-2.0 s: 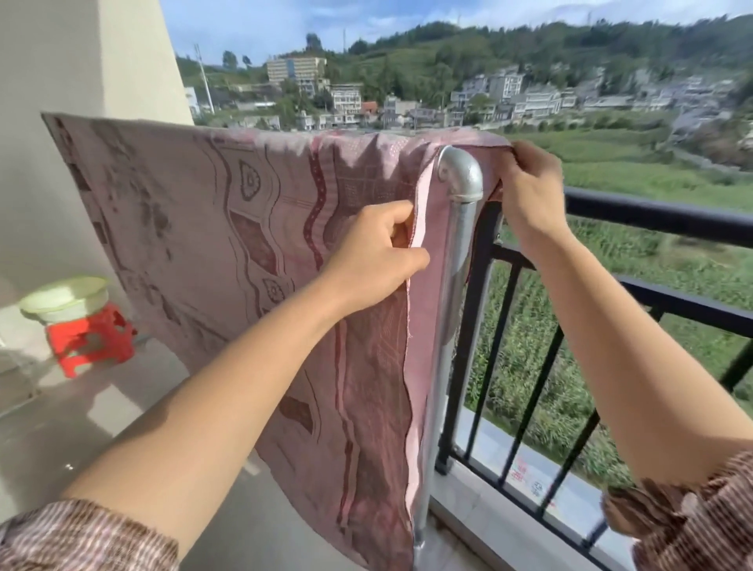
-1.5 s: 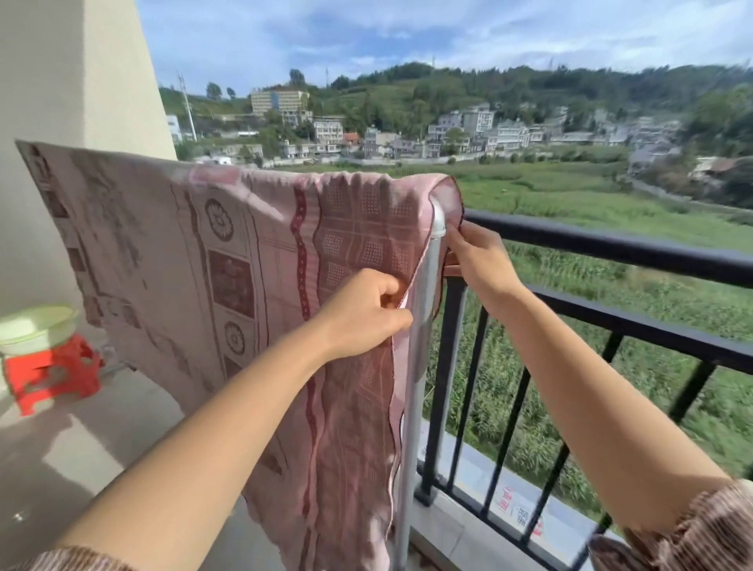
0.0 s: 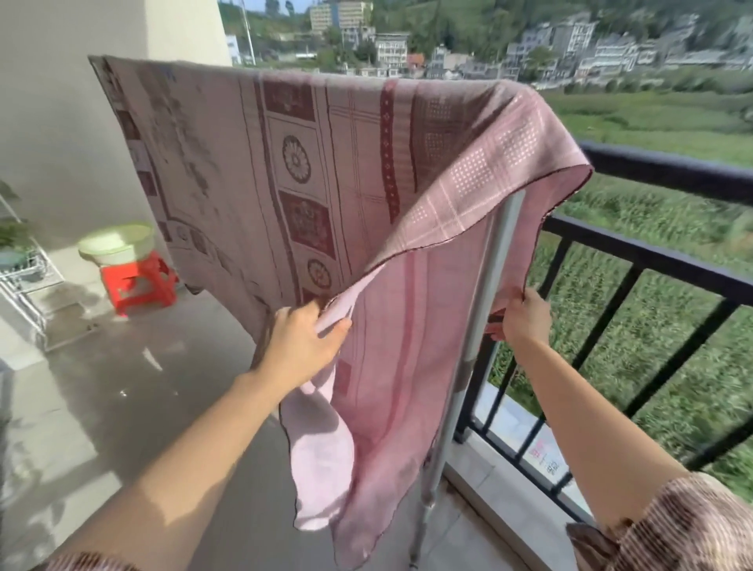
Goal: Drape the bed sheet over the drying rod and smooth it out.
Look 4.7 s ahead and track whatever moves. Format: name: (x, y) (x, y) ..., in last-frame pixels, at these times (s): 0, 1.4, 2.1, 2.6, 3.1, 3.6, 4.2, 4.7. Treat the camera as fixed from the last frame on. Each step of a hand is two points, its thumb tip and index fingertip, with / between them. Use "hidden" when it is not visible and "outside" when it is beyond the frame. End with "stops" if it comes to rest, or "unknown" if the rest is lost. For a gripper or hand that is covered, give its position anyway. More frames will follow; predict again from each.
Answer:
pink patterned bed sheet: (312, 224) (367, 232) (367, 232) (367, 232) (112, 92) (101, 89) (85, 83) (85, 83)
left hand: (351, 316)/(320, 322) (194, 198)/(208, 196) (98, 128)/(103, 122) (68, 97)/(69, 95) (76, 72)/(82, 75) (86, 55)/(87, 66) (84, 43)/(84, 49) (86, 52)/(88, 54)
right hand: (519, 293)/(505, 304) (235, 155)/(241, 160) (131, 115)/(140, 115) (90, 97)/(93, 90) (86, 52)/(89, 54) (95, 51)/(88, 53) (93, 42)/(93, 44) (91, 48)/(98, 54)

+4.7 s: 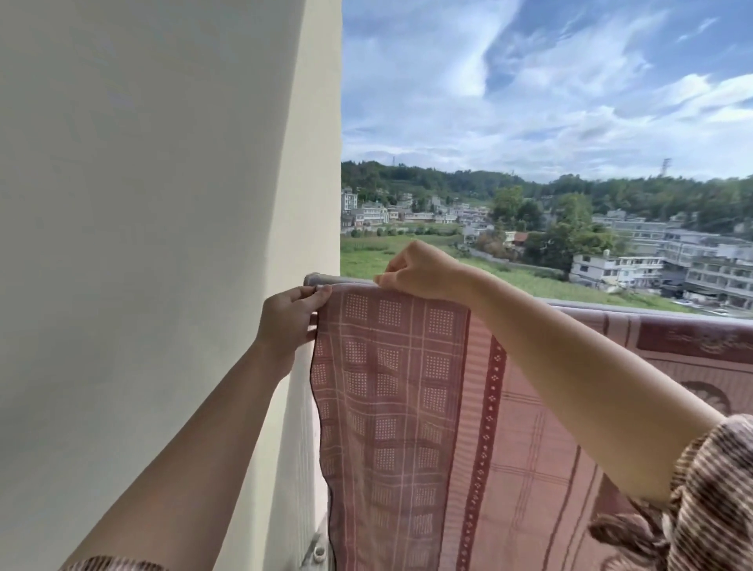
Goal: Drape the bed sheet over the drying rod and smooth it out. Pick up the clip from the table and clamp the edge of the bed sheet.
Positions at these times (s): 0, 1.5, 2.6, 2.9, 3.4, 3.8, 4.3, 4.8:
pink patterned bed sheet: (506, 430) (485, 441) outside stops
left hand: (332, 289)/(335, 295) (319, 289)/(332, 295) (577, 408)/(573, 368) outside unknown
right hand: (376, 279)/(385, 292) (392, 282)/(402, 294) (694, 421)/(684, 400) outside unknown

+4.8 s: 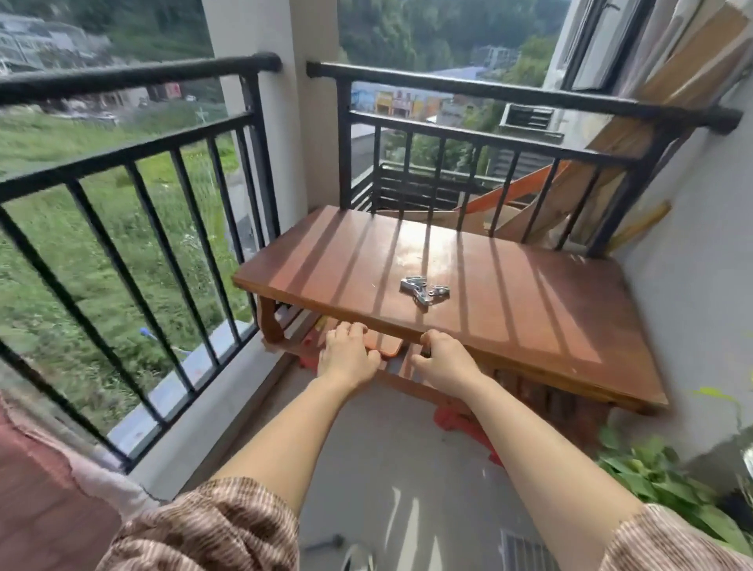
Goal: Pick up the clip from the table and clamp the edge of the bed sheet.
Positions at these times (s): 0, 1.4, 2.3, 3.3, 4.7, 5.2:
pink patterned bed sheet: (53, 500) (53, 500) (53, 500) hidden outside outside
pale grey plastic clip: hidden (412, 294) (171, 343) outside outside (2, 341)
left hand: (372, 351)/(362, 333) (392, 303)/(375, 296) (143, 382)/(122, 371) outside (2, 329)/(20, 339) (1, 344)/(5, 367)
right hand: (412, 356)/(421, 346) (411, 295)/(417, 302) (177, 356)/(179, 342) outside outside/(6, 342) (19, 364)/(28, 363)

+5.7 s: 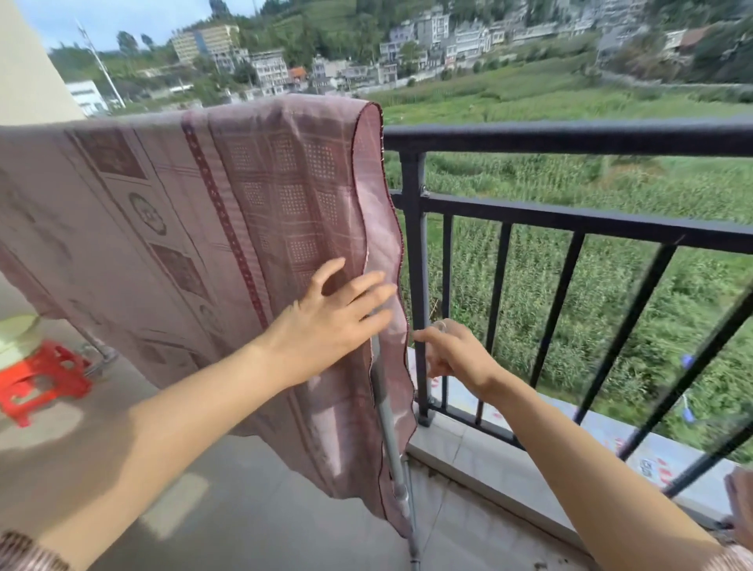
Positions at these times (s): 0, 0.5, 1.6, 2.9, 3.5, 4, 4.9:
pink patterned bed sheet: (224, 259) (234, 242) (246, 254) hidden outside outside (306, 317)
pale grey plastic clip: (438, 327) (444, 346) (400, 332) hidden hidden hidden (392, 343)
pale grey plastic clip: hidden hidden hidden hidden hidden outside (424, 452)
left hand: (347, 316)/(371, 316) (386, 290)/(390, 292) (390, 301)/(406, 305) outside outside outside (390, 447)/(373, 458)
right hand: (412, 333)/(438, 342) (438, 327)/(444, 348) (402, 347)/(414, 317) unknown

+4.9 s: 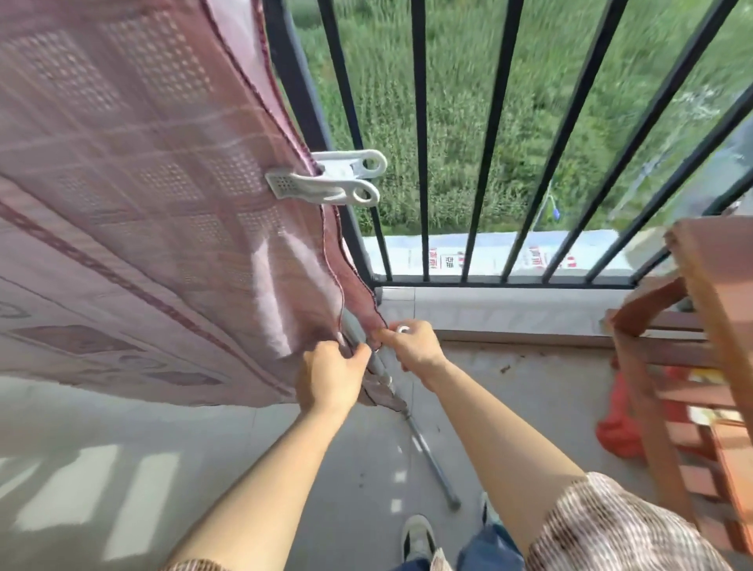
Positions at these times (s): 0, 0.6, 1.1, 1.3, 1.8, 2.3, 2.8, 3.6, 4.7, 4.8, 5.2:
pink patterned bed sheet: (165, 224) (126, 228) (110, 236) (102, 238) (102, 244) (119, 235) (111, 237) (118, 245) (342, 379) stops
pale grey plastic clip: (402, 330) (401, 274) (408, 369) (418, 361) (447, 338) (443, 353) (448, 352) (402, 344) hidden hidden hidden
left hand: (363, 342)/(347, 363) (360, 358)/(350, 385) (373, 380)/(379, 375) (369, 398)/(385, 383) (453, 358)/(452, 367) (416, 361)/(406, 367) (379, 333)/(375, 330) (369, 317)/(396, 303) outside outside outside
right hand: (376, 339)/(379, 349) (403, 275)/(393, 273) (408, 375)/(400, 377) (421, 331)/(432, 354) (450, 287)/(429, 328) (446, 369)/(456, 372) (443, 366)/(457, 373) (396, 361)/(416, 366) outside outside outside

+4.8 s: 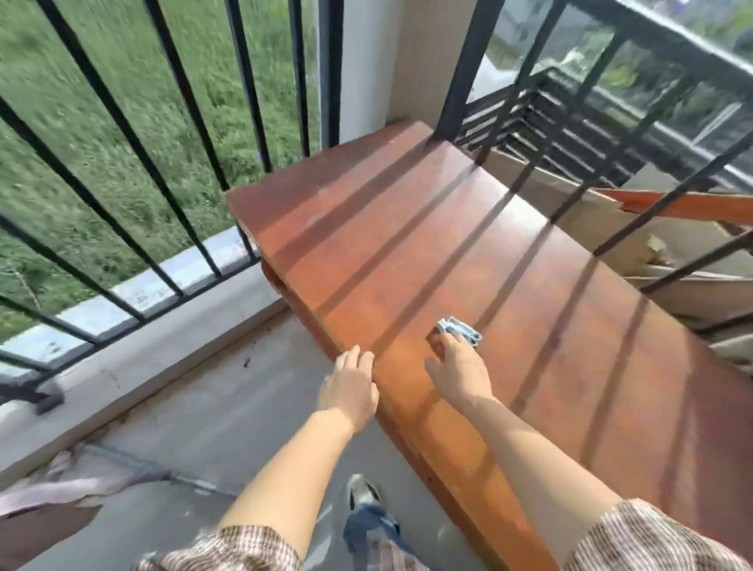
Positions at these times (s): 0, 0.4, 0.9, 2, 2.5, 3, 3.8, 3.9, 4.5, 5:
pale grey plastic clip: (447, 330) (451, 328) (446, 351) outside hidden hidden hidden hidden hidden hidden
left hand: (372, 376)/(368, 347) (415, 388)/(395, 347) (410, 391)/(395, 348) outside unknown
right hand: (431, 359)/(434, 343) (450, 323)/(451, 314) (449, 348)/(448, 339) outside unknown

